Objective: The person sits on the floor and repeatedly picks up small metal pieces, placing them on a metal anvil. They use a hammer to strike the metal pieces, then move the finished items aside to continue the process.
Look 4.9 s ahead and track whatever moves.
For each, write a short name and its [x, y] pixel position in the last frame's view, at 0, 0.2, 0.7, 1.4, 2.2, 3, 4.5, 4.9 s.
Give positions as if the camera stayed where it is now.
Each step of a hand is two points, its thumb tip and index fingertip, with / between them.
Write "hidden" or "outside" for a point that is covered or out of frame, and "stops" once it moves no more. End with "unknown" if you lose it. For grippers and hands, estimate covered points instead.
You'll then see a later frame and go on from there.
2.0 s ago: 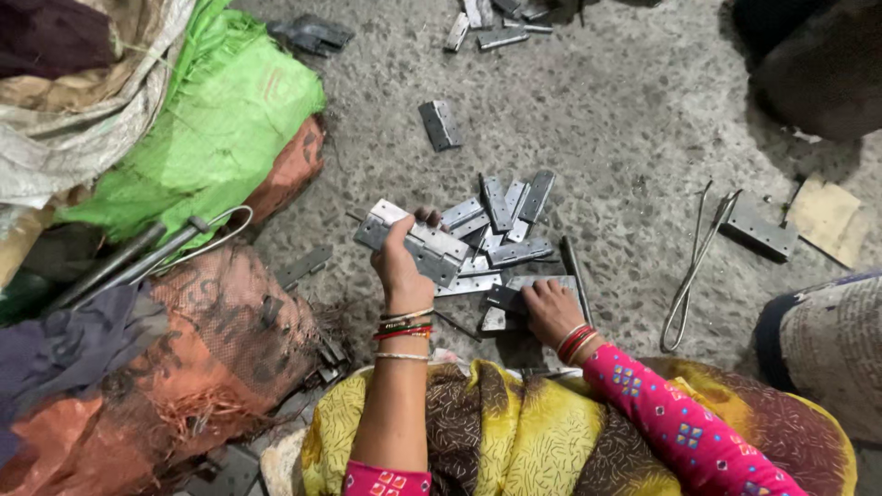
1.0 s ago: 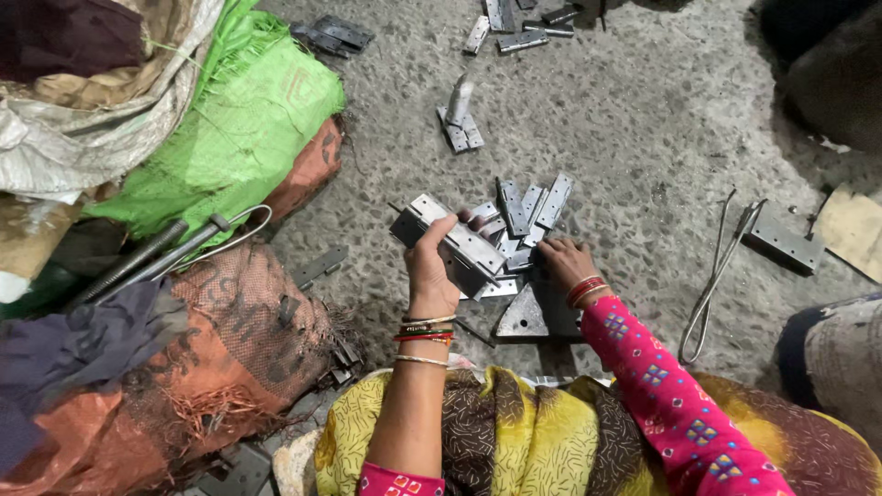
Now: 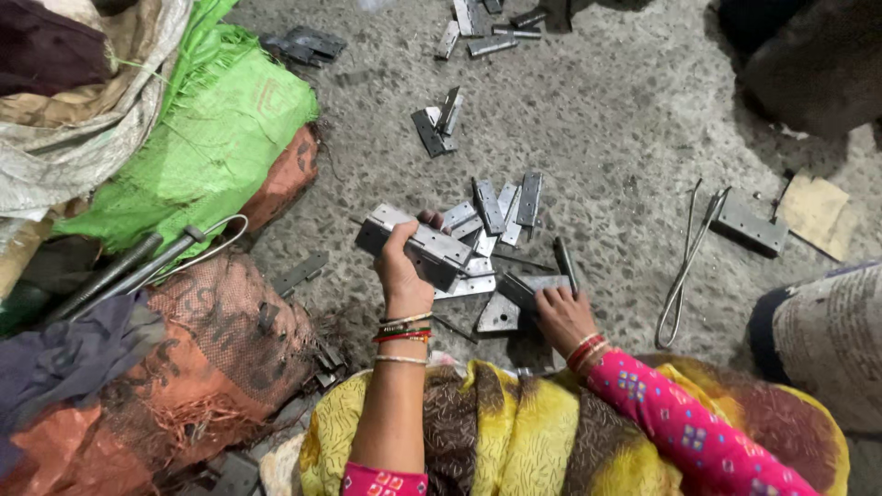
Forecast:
stack of steel hinges: [415, 247] [417, 250] [439, 256] [431, 249] [442, 252] [478, 264] [531, 278] [529, 277]
thick metal striking rod: [565, 265] [565, 265] [565, 265] [565, 265] [565, 265] [565, 265] [691, 205] [587, 244]
steel hinge: [518, 292] [515, 295] [549, 262] [520, 293] [531, 298] [579, 257] hidden hidden
left hand: [412, 224]/[424, 216] [417, 225]/[425, 219] [439, 224]/[446, 223] [430, 223]/[437, 222] [441, 227]/[448, 225] [498, 243]/[500, 241] [550, 294]/[536, 268] [549, 293]/[535, 268]
right hand: [541, 314]/[538, 288] [533, 317]/[537, 296] [547, 285]/[565, 269] [544, 309]/[540, 292] [546, 324]/[544, 310] [568, 267]/[581, 261] [663, 297]/[640, 307] [609, 296]/[608, 306]

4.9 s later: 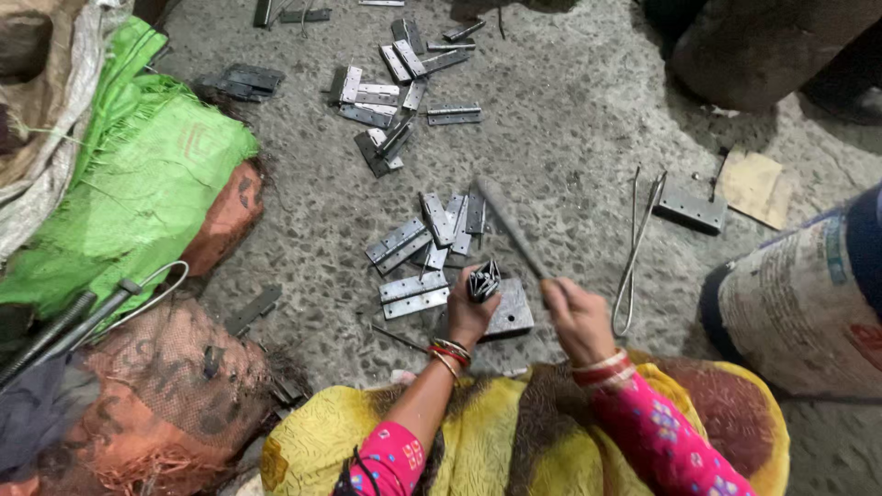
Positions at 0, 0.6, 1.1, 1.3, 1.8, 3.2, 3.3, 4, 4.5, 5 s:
thick metal striking rod: [521, 245] [524, 260] [489, 287] [518, 257] [554, 277] [517, 280] stops
left hand: [503, 296]/[487, 273] [502, 299]/[491, 276] [502, 298]/[489, 280] [500, 299]/[490, 281] [502, 293]/[489, 279] [330, 253]/[339, 247] [325, 252]/[333, 243] [332, 248]/[340, 237] [358, 240]/[371, 233] [340, 247]/[351, 239]
right hand: [551, 293]/[553, 303] [540, 302]/[545, 310] [518, 311]/[534, 321] [540, 300]/[547, 311] [561, 302]/[577, 307] [464, 284]/[462, 268] [444, 296]/[437, 279] [418, 279]/[424, 273] [437, 184]/[447, 185] [443, 222]/[451, 213]

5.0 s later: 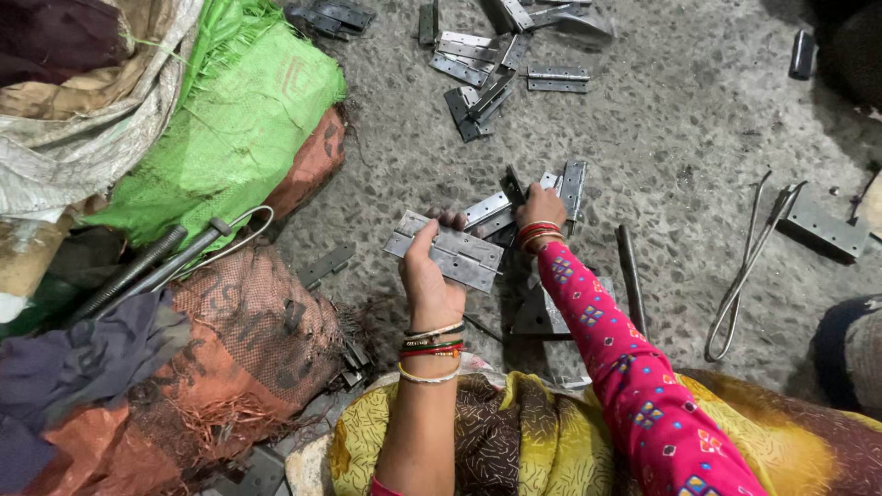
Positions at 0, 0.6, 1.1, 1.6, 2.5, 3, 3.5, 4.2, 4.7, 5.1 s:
stack of steel hinges: [445, 251] [445, 251] [453, 250] [453, 247] [462, 243] [455, 245] [473, 245] [484, 247] [504, 256] [494, 232]
steel hinge: [515, 189] [548, 300] [565, 250] hidden hidden hidden hidden hidden hidden hidden
steel hinge: [489, 214] [489, 214] [489, 214] [490, 203] [513, 209] [512, 214] [535, 160] hidden hidden hidden
steel hinge: [572, 189] [572, 189] [572, 189] [572, 189] [572, 189] [572, 189] [574, 187] [577, 185] [528, 189] hidden
left hand: [432, 222]/[445, 215] [429, 222]/[441, 206] [449, 213]/[454, 208] [435, 210]/[449, 201] [455, 208]/[462, 204] [446, 213]/[449, 208] [454, 205]/[466, 202] [475, 215]/[484, 211] [446, 205]/[495, 210] [469, 208]/[492, 201]
right hand: [523, 203]/[533, 193] [564, 318]/[566, 285] [565, 250]/[567, 242] [489, 231]/[484, 208] [522, 214]/[507, 196] [525, 224]/[501, 212] [554, 145]/[559, 142] [579, 198]/[592, 199] [556, 183]/[545, 165] [545, 193]/[557, 185]

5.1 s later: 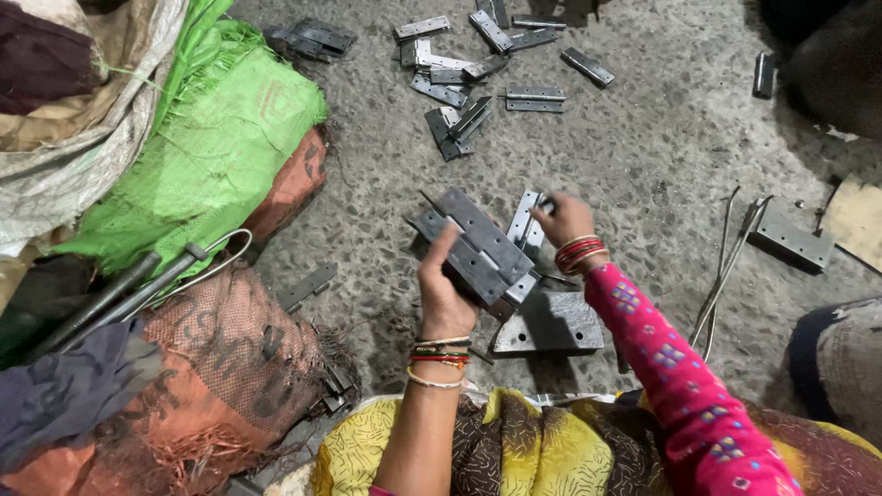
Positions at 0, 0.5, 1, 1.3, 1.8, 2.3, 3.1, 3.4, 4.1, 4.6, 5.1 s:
stack of steel hinges: [474, 252] [469, 261] [489, 276] [505, 272] [536, 298] [563, 319] [556, 305] [560, 312] [561, 310] [556, 311] [558, 317]
thick metal striking rod: [620, 355] [620, 355] [620, 355] [620, 355] [620, 355] [642, 315] [687, 340] [682, 344] [743, 306] [620, 335] [592, 325]
steel hinge: [528, 220] [526, 216] hidden [706, 292] hidden hidden hidden hidden hidden hidden hidden
left hand: [448, 229]/[472, 221] [421, 223]/[461, 219] [470, 237]/[487, 229] [504, 252]/[512, 245] [539, 281]/[536, 275] [581, 336]/[565, 299] [575, 327]/[558, 296] stops
right hand: [526, 210]/[537, 201] [531, 218]/[541, 211] [529, 232]/[508, 215] [556, 270]/[553, 262] [577, 305]/[580, 290] [607, 345]/[619, 340] [625, 367]/[622, 367] [620, 368]/[622, 361] [667, 364]/[657, 368] [631, 356]/[634, 360] [603, 357]/[614, 369]

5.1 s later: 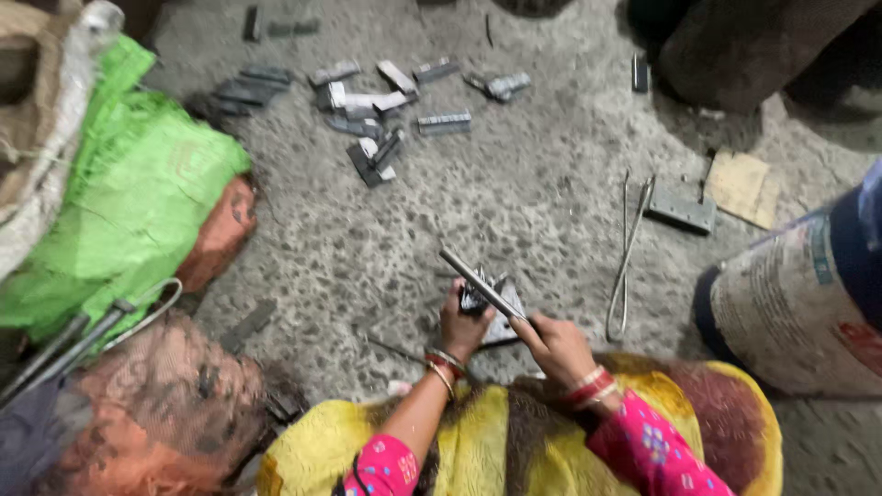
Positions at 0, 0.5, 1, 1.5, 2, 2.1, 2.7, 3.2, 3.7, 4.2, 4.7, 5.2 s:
stack of steel hinges: [475, 295] [468, 285] [508, 307] [627, 253] hidden hidden hidden hidden hidden hidden hidden hidden
thick metal striking rod: [485, 289] [525, 286] stops
looped wire hook: [627, 256] [627, 256] [627, 256] [627, 256] [627, 256] [627, 256] [627, 256] [627, 256] [627, 256] [611, 225] [618, 223] [568, 199]
thin metal pin: [451, 268] [451, 268] [451, 268] [451, 268] [451, 268] [451, 268] [424, 250] [346, 265] [277, 321] hidden hidden hidden
left hand: [492, 302]/[472, 278] [484, 293]/[470, 279] [501, 299]/[506, 295] [477, 259]/[515, 261] [314, 230]/[325, 223] [290, 235]/[297, 226] [233, 243]/[239, 230] [363, 230]/[368, 221] [350, 221]/[356, 213] [343, 238]/[348, 231] [368, 235]/[373, 229] [366, 230]/[372, 226]
right hand: [513, 320]/[526, 329] [546, 314]/[561, 316] [533, 300]/[512, 310] [676, 283]/[634, 261] [579, 227]/[570, 232] [469, 274]/[468, 270] [443, 260]/[442, 254] [387, 272]/[387, 267] [316, 319]/[321, 307] [595, 268]/[615, 271] [602, 270]/[622, 271] [567, 225]/[568, 220]

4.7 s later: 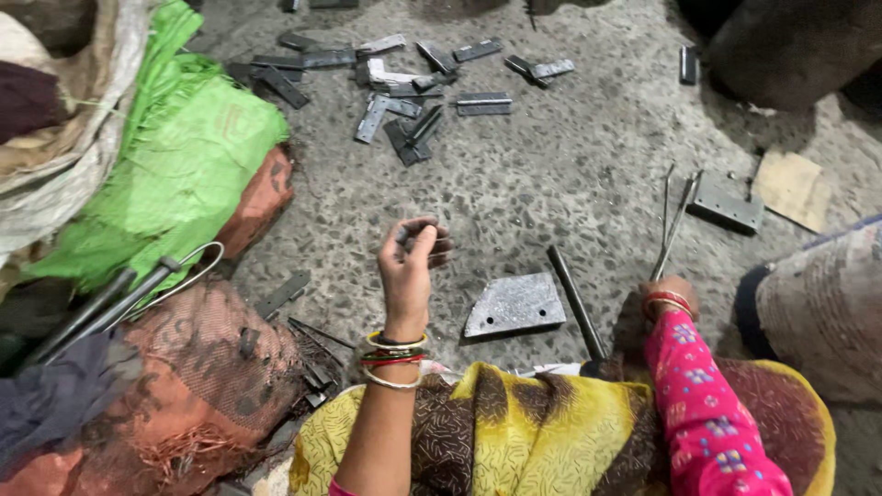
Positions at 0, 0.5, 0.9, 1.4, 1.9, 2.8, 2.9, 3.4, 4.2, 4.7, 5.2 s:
looped wire hook: [671, 234] [628, 205] [497, 135] [339, 140] [448, 201] [474, 227] [464, 233] [502, 153] [466, 228] [424, 244] [491, 217]
steel hinge: hidden hidden [293, 131] [293, 131] [364, 194] [415, 216] [415, 216] [415, 216] [415, 216] [416, 247] hidden
dark steel hinge: [405, 142] [405, 142] [405, 142] [405, 142] [405, 142] [381, 190] [376, 212] [376, 212] hidden hidden hidden
steel hinge: hidden hidden [424, 131] [424, 131] [424, 131] [440, 150] [445, 157] [445, 157] [436, 204] [449, 221] [449, 221]
left hand: [428, 228]/[432, 222] [426, 223]/[432, 219] [401, 215]/[407, 210] [375, 217]/[382, 210] [376, 216]/[383, 209] [401, 221]/[407, 215] [400, 220]/[406, 214] [399, 217]/[406, 213] [365, 222]/[372, 215] [350, 219]/[354, 211] [363, 222]/[368, 216]
right hand: [646, 282]/[666, 284] [616, 232]/[618, 227] [507, 207]/[517, 184] [386, 193]/[375, 166] [512, 250]/[492, 222] [516, 284]/[498, 242] [531, 291]/[511, 254] [531, 218]/[526, 181] [522, 308]/[502, 260] [496, 311]/[465, 269] [541, 277]/[521, 239]

